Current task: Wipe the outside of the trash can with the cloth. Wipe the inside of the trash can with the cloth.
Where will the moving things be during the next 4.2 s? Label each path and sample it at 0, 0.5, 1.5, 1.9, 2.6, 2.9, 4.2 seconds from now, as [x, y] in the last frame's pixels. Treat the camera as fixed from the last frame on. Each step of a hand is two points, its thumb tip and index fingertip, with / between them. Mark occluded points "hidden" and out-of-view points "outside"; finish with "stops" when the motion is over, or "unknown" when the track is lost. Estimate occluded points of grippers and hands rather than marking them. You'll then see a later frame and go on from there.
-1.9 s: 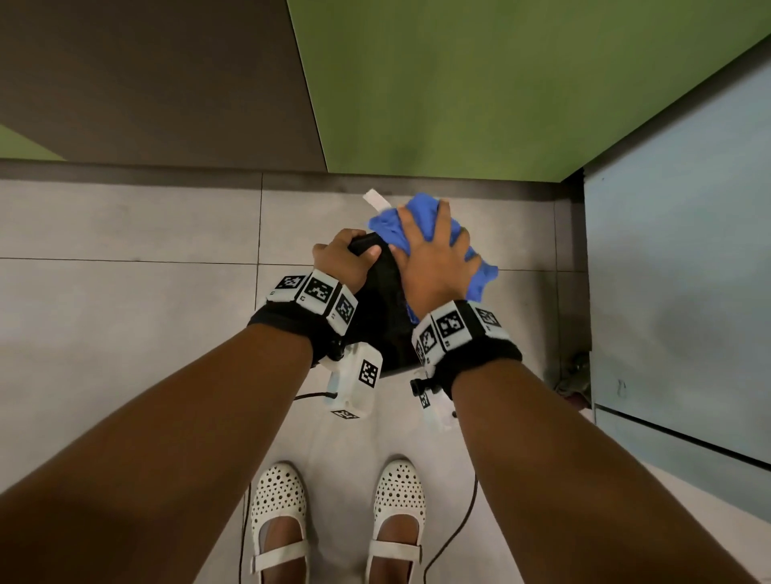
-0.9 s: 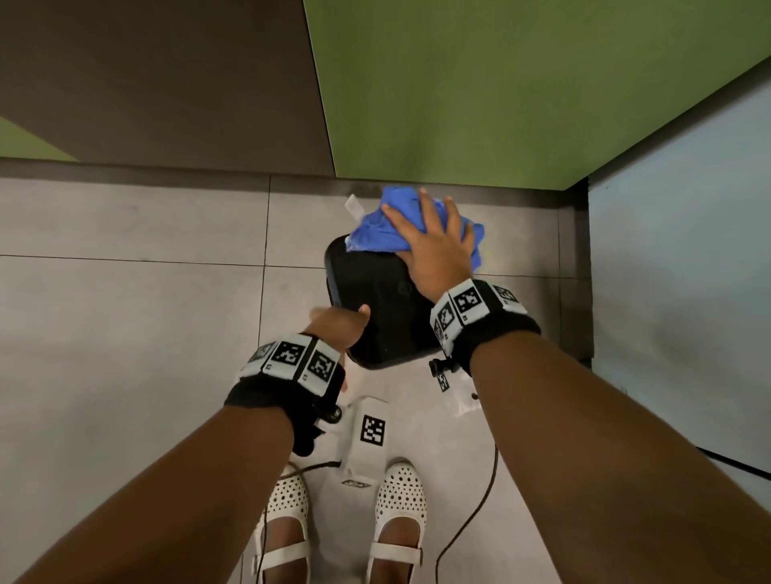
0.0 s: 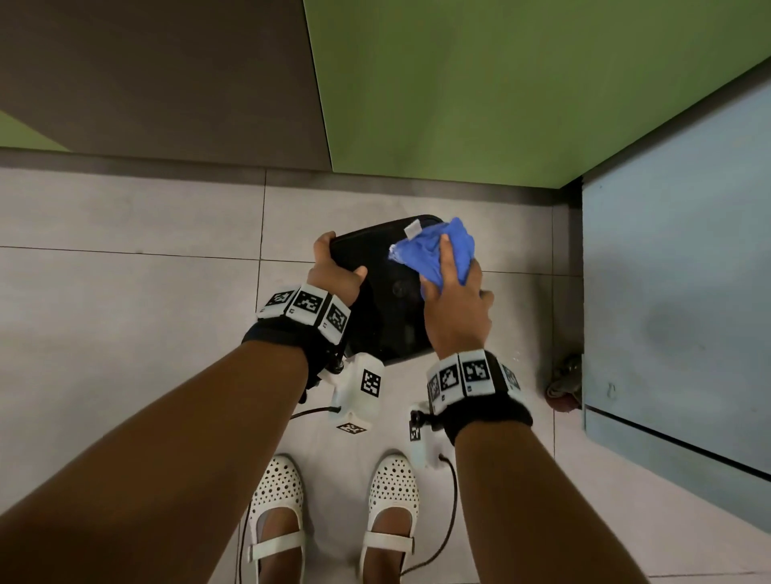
blue cloth with white tag: [436, 252] [415, 240] [432, 235] [426, 248] [459, 286] [439, 297] [474, 299]
left hand: [362, 267]/[331, 235] [363, 271]/[338, 235] [373, 299]/[310, 281] [359, 271]/[342, 247] [357, 268]/[337, 254] [356, 273]/[342, 252] [345, 245]/[371, 281]
right hand: [425, 276]/[449, 236] [377, 253]/[387, 207] [438, 261]/[421, 216] [397, 263]/[395, 212] [437, 307]/[468, 269] [399, 301]/[428, 262] [460, 252]/[439, 264]

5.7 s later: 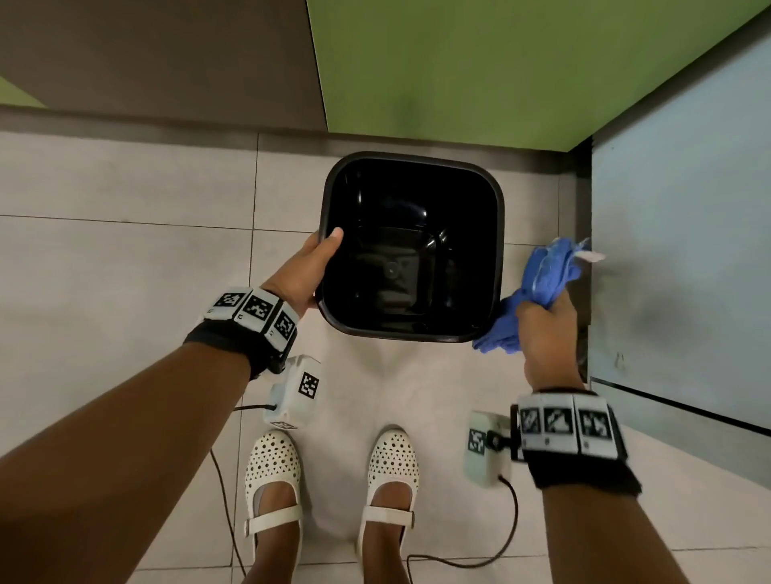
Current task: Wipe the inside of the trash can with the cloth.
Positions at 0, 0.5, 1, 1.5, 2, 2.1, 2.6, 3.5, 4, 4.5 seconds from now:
black square trash can: [411, 248] [410, 246] [411, 247] [412, 246] [414, 246] [413, 246] [419, 247] [404, 217] [414, 226] [407, 226]
blue cloth with white tag: [537, 289] [390, 316] [374, 318] [412, 325] [392, 326] [406, 327] [383, 326] [370, 307] [392, 308] [415, 307]
left hand: [342, 227]/[346, 227] [326, 240]/[341, 247] [328, 239]/[335, 241] [331, 242]/[314, 210] [328, 241]/[310, 198] [329, 239]/[310, 198] [336, 241]/[320, 196] [332, 228]/[284, 194] [363, 227]/[293, 192] [347, 235]/[305, 200]
right hand: [519, 306]/[516, 301] [366, 330]/[407, 287] [333, 325]/[366, 273] [401, 317]/[421, 324] [378, 334]/[399, 322] [387, 339]/[409, 325] [362, 344]/[381, 318] [344, 321]/[364, 280] [377, 333]/[379, 289] [405, 328]/[413, 301]

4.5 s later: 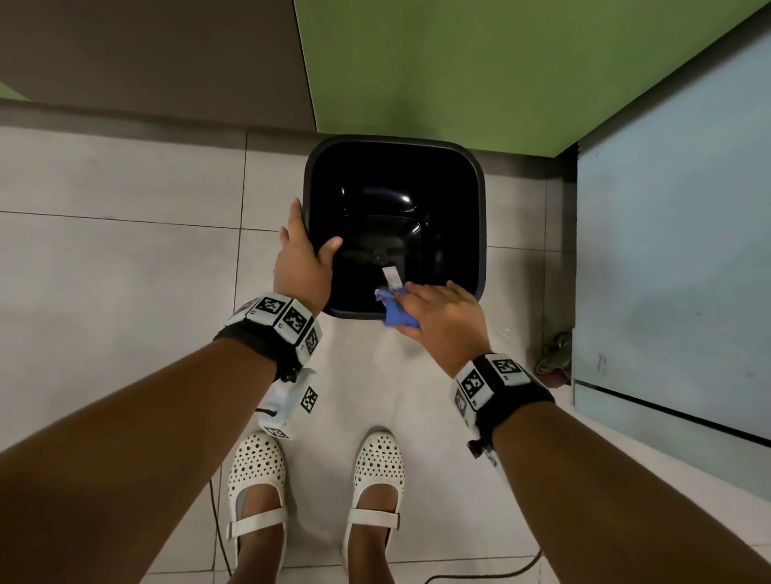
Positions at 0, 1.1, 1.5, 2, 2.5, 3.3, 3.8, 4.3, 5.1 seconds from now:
black square trash can: [394, 228] [405, 229] [375, 214] [396, 219] [384, 224] [392, 223] [392, 218] [402, 230] [390, 223]
blue cloth with white tag: [401, 308] [378, 310] [375, 306] [383, 312] [344, 308] [342, 302] [373, 310] [380, 323] [388, 311]
left hand: [334, 235]/[291, 200] [326, 212]/[309, 184] [299, 215]/[269, 206] [330, 221]/[299, 203] [319, 236]/[294, 214] [328, 227]/[303, 202] [329, 204]/[274, 178] [341, 240]/[305, 207] [307, 241]/[292, 199]
right hand: [391, 329]/[400, 302] [360, 324]/[371, 292] [346, 316]/[367, 307] [369, 324]/[383, 297] [330, 313]/[348, 294] [330, 308]/[343, 292] [356, 314]/[378, 319] [373, 337]/[384, 314] [383, 321]/[385, 300]

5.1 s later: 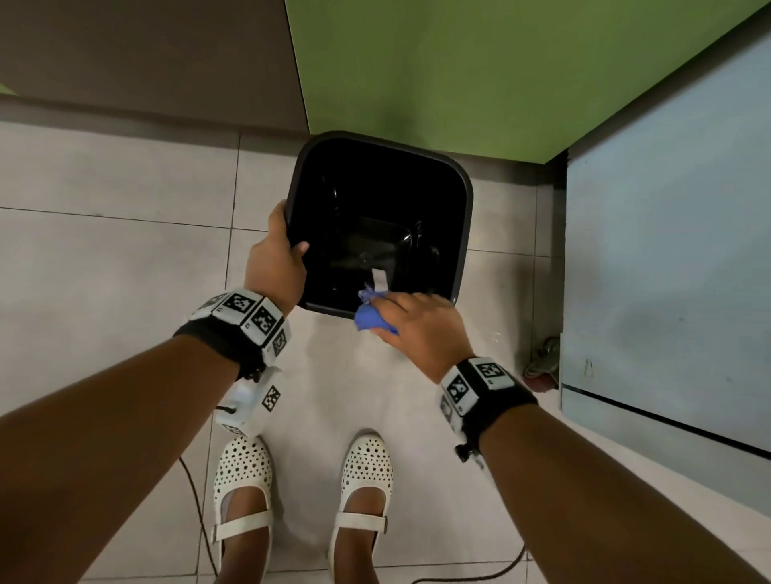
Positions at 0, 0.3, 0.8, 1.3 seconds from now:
blue cloth with white tag: [377, 313] [379, 316] [387, 321] [335, 325]
left hand: [297, 242]/[282, 199] [290, 237]/[283, 192] [309, 214]/[296, 162] [314, 255]/[280, 212]
right hand: [371, 323]/[374, 302] [362, 336]/[373, 315] [380, 328]/[390, 330] [327, 359]/[339, 330]

